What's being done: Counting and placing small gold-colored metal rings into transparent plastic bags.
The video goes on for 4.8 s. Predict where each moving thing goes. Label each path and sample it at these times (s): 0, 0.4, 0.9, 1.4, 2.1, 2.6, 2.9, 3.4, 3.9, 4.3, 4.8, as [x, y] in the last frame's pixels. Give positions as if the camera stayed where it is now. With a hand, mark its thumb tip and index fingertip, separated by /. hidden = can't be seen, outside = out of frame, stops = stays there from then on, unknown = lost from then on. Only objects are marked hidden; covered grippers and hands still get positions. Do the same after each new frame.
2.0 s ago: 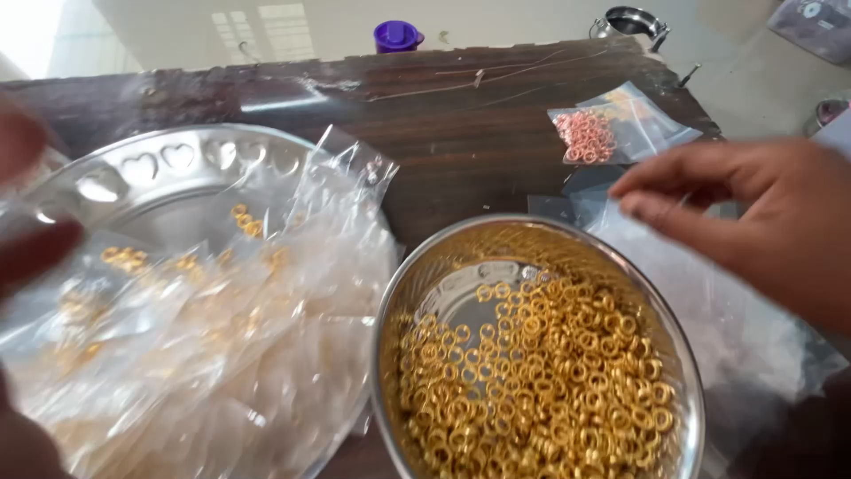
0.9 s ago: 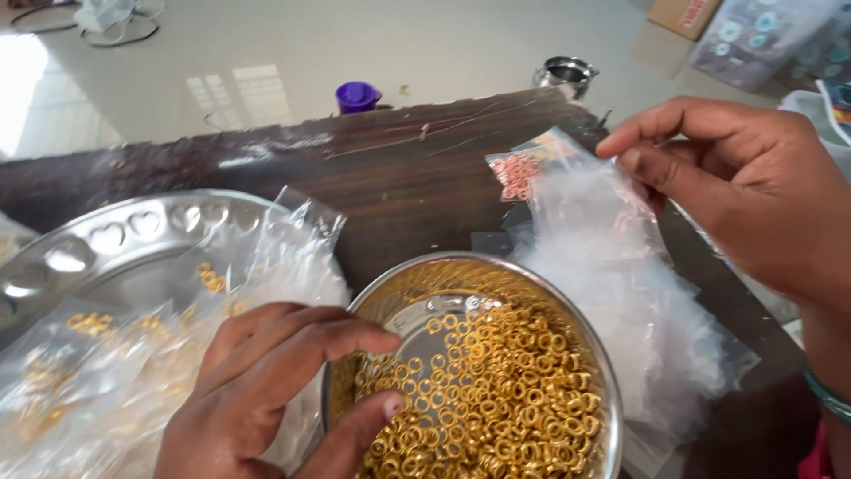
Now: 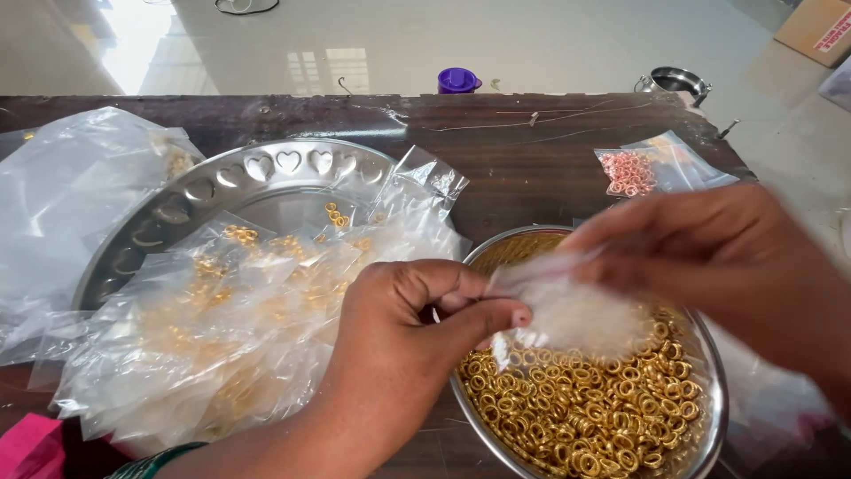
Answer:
small clear plastic bag: [558, 309] [570, 289] [554, 290] [557, 290] [549, 306] [564, 315] [547, 275] [553, 267] [544, 255] [539, 273] [562, 290]
spare clear plastic bags: [585, 313] [594, 298] [638, 307] [647, 309] [655, 399] [641, 397] [629, 319] [663, 197] hidden hidden hidden
left hand: [515, 315]/[507, 323] [528, 326]/[524, 316] [525, 332]/[511, 330] [537, 339]/[508, 335] [558, 362]/[541, 352] [565, 373]/[572, 367] [536, 325]/[531, 336] [515, 311]/[506, 311] [503, 291]/[486, 313] [512, 304]/[514, 310] [521, 319]/[525, 303]
right hand: [613, 272]/[585, 245] [634, 243]/[605, 228] [660, 238]/[629, 235] [650, 271]/[623, 256] [607, 341]/[541, 250] [594, 328]/[536, 258] [624, 277]/[596, 254] [684, 184]/[667, 188] [677, 170]/[660, 145] [614, 273]/[587, 195] [615, 262]/[592, 213]

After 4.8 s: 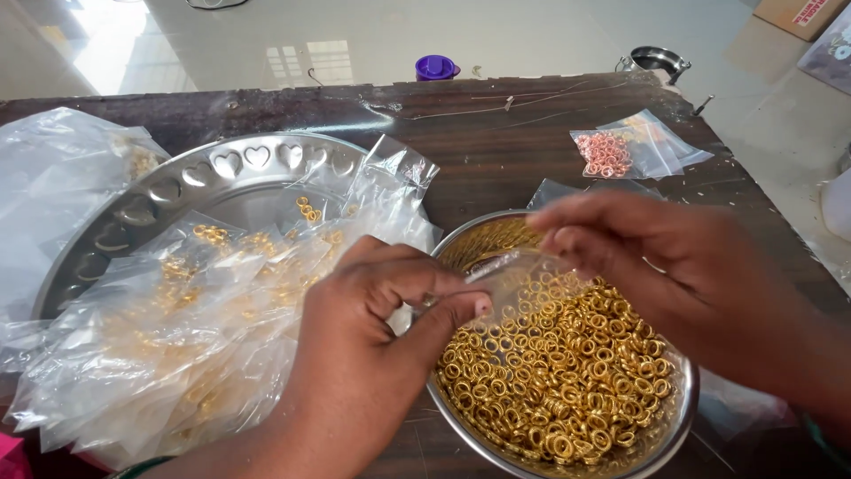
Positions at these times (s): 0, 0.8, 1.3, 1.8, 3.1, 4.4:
small clear plastic bag: [519, 286] [502, 288] [509, 292] [506, 279] [498, 272] [372, 255]
pinch of small gold rings: hidden [584, 223] [546, 266] [499, 307] [472, 293] [376, 282]
left hand: [479, 317]/[483, 301] [459, 301]/[452, 296] [475, 312]/[463, 305] [467, 307]/[469, 293] [448, 291]/[447, 283] [337, 259]/[350, 239]
right hand: [574, 254]/[551, 205] [599, 256]/[575, 235] [577, 288]/[553, 258] [583, 269]/[560, 234] [587, 249]/[571, 218] [556, 278]/[542, 257]

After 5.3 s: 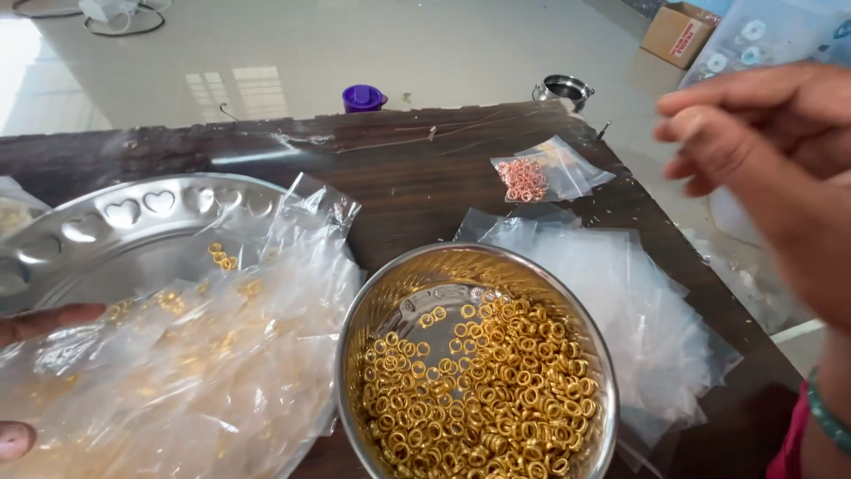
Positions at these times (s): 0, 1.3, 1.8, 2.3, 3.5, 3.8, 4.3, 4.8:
left hand: [98, 360]/[152, 288] [443, 418]/[454, 393] [438, 413]/[448, 377] [437, 418]/[447, 382] [427, 390]/[428, 374] [435, 409]/[421, 401] [429, 401]/[429, 386] [423, 385]/[411, 370]
right hand: [665, 145]/[650, 129] [578, 217]/[562, 219] [546, 247]/[553, 245] [567, 246]/[567, 245] [515, 319]/[490, 278] [499, 381]/[462, 319] [534, 335]/[522, 322] [520, 340]/[495, 309]

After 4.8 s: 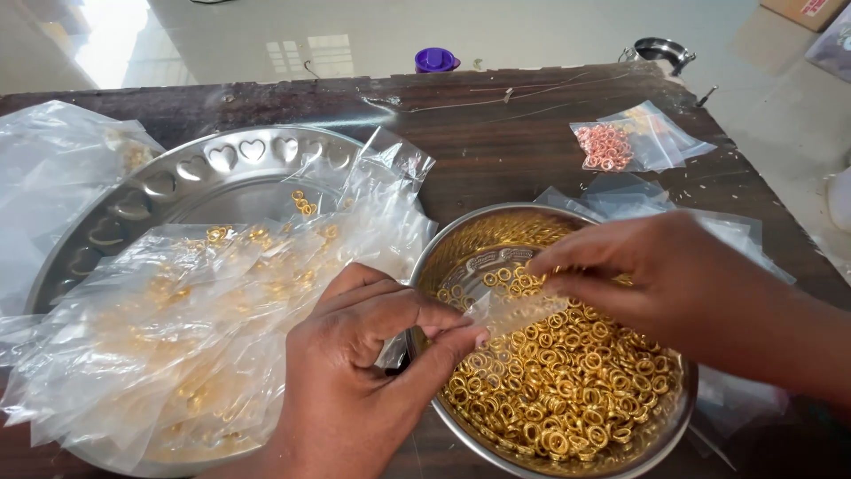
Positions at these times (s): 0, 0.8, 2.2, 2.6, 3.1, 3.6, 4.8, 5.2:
small clear plastic bag: [512, 319] [486, 296] [520, 332] [519, 331] [501, 309] [386, 278] hidden hidden
small clear plastic bag: hidden hidden hidden hidden hidden [432, 365] [501, 333] [513, 311]
pinch of small gold rings: hidden [575, 261] [533, 313] [515, 341] [497, 332] [388, 286] hidden hidden
left hand: [471, 339]/[460, 323] [454, 320]/[452, 301] [488, 365]/[472, 354] [489, 368]/[473, 356] [462, 324]/[468, 309] [352, 302]/[359, 295] [467, 339]/[500, 298] [480, 323]/[488, 292]
right hand: [570, 314]/[545, 283] [581, 225]/[550, 248] [574, 327]/[544, 301] [596, 307]/[552, 285] [568, 312]/[549, 273] [554, 334]/[538, 301] [530, 371]/[512, 319] [553, 302]/[525, 276]

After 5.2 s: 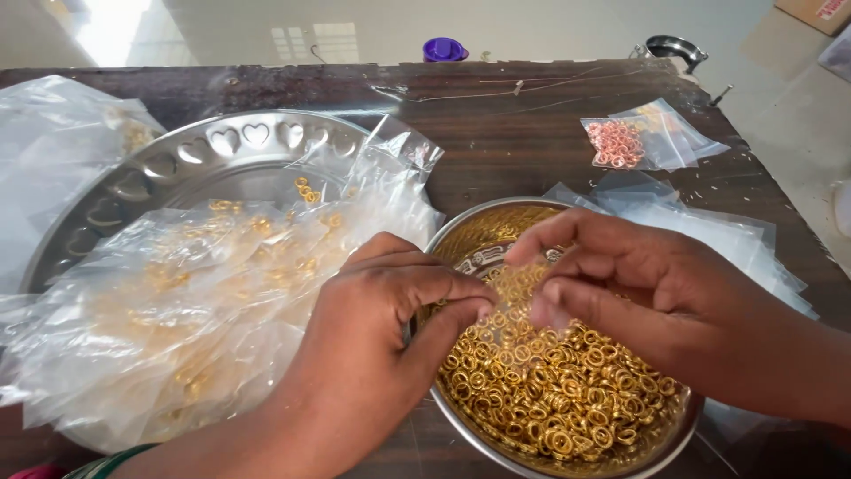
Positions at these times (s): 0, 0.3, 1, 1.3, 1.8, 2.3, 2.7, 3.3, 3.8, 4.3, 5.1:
small clear plastic bag: [516, 313] [529, 332] [528, 338] [517, 320] [498, 301] [485, 296] [488, 298] [495, 315] [493, 310] [504, 319] [502, 320]
pinch of small gold rings: hidden hidden hidden hidden hidden hidden [570, 261] [576, 270] [557, 272] [554, 285] [537, 282]
left hand: [480, 324]/[490, 292] [484, 324]/[486, 314] [498, 328]/[501, 317] [497, 335]/[487, 327] [480, 316]/[483, 307] [471, 308]/[465, 300] [465, 309]/[464, 299] [471, 317]/[468, 315] [484, 328]/[473, 334] [488, 334]/[480, 329] [481, 322]/[467, 323]
right hand: [556, 304]/[528, 276] [544, 344]/[503, 258] [549, 321]/[534, 307] [538, 355]/[502, 274] [562, 276]/[542, 197] [549, 307]/[531, 283] [578, 239]/[549, 245] [623, 264]/[580, 245] [598, 276]/[557, 258] [586, 284]/[551, 262] [550, 336]/[540, 299]

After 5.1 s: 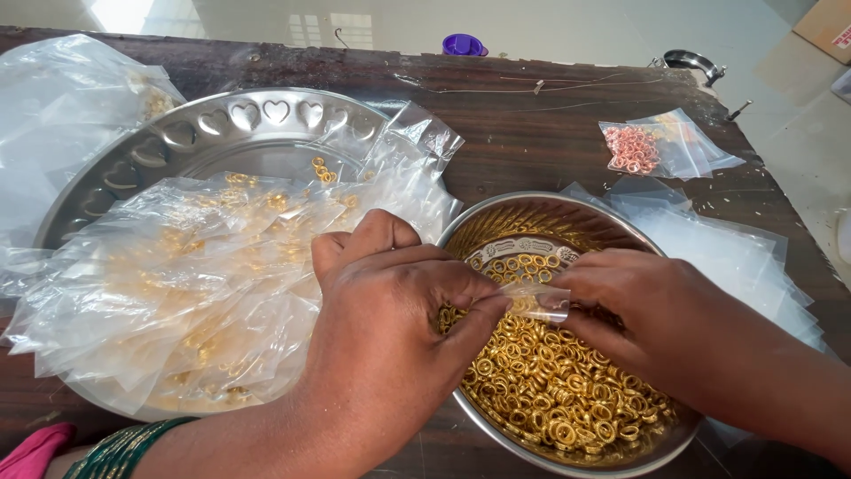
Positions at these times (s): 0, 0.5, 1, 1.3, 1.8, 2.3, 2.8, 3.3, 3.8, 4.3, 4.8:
small clear plastic bag: [535, 302] [524, 286] [514, 280] [491, 270] [518, 287] [544, 278] [256, 96] [345, 165] [364, 175] hidden hidden
pinch of small gold rings: [558, 274] [547, 271] [514, 281] [483, 295] hidden hidden hidden hidden hidden hidden hidden
left hand: [502, 308]/[488, 309] [491, 301]/[480, 306] [493, 298]/[483, 301] [473, 271]/[475, 269] [483, 300]/[493, 278] [490, 335]/[491, 272] [251, 115]/[237, 108] [320, 158]/[310, 152] [370, 167]/[347, 169] [383, 190]/[370, 177] [521, 386]/[529, 346]
right hand: [562, 329]/[554, 294] [596, 274]/[579, 246] [586, 272]/[560, 236] [595, 259]/[573, 237] [572, 286]/[556, 267] [610, 245]/[609, 244] [603, 251]/[585, 235] [589, 271]/[577, 253] [593, 269]/[579, 249] [669, 196]/[645, 171] [635, 206]/[627, 195]

